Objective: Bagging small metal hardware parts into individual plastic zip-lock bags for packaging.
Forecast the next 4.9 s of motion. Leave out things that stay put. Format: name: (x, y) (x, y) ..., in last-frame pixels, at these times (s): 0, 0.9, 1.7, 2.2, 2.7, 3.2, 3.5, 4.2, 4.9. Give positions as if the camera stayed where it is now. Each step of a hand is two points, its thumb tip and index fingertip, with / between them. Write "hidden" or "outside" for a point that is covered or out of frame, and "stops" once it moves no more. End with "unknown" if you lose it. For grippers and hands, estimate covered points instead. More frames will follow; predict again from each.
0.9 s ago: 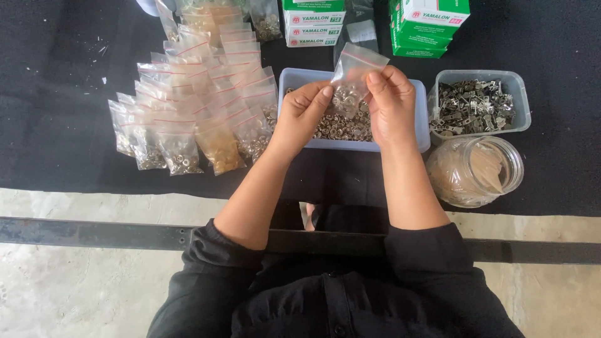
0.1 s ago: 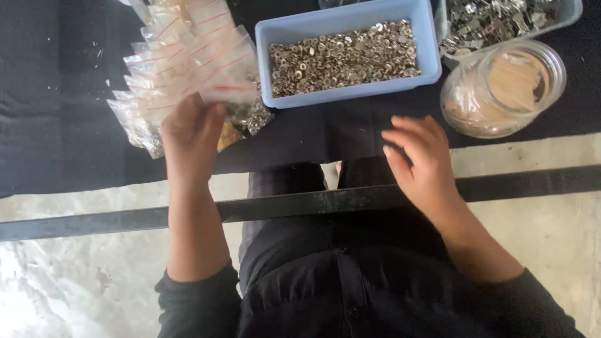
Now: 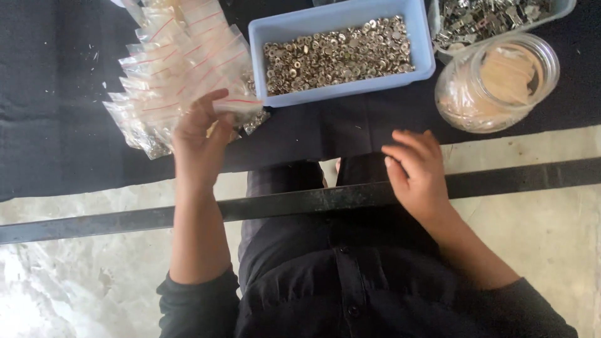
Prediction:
small empty zip-lock bag: hidden hidden (499, 84) (307, 80) (297, 87) (315, 93) (310, 86) (309, 108) (307, 133)
left hand: (228, 117)/(229, 114) (269, 50)/(235, 17) (264, 65)/(259, 38) (295, 71)/(321, 62) (297, 65)/(307, 61) (312, 76)/(316, 73) (311, 75)/(305, 77) (342, 111)/(354, 98) (320, 136)/(339, 109)
right hand: (387, 156)/(384, 148) (382, 178)/(380, 171) (516, 80)/(514, 93) (310, 115)/(312, 113) (317, 56)/(305, 29) (322, 49)/(321, 49) (326, 59)/(316, 49) (353, 123)/(357, 128) (333, 124)/(307, 109)

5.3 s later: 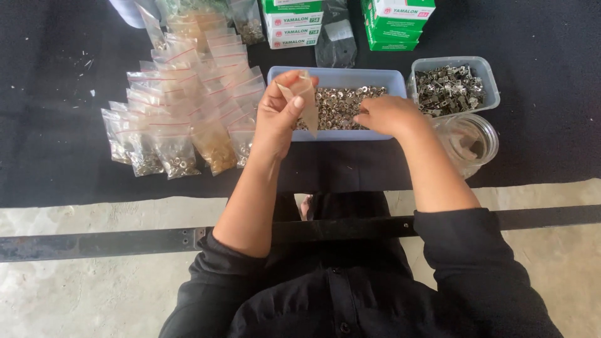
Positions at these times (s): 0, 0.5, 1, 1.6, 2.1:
small empty zip-lock bag: (303, 102) (301, 86) (321, 95) (323, 100) (324, 100)
handful of small silver metal parts: hidden hidden (338, 111) (357, 97) (345, 90)
left hand: (303, 99)/(297, 73) (315, 96)/(296, 66) (330, 107)/(317, 75) (328, 113)/(318, 88) (329, 114)/(319, 90)
right hand: (356, 115)/(363, 113) (327, 130)/(328, 113) (336, 128)/(330, 119) (353, 88)/(351, 82) (342, 94)/(340, 80)

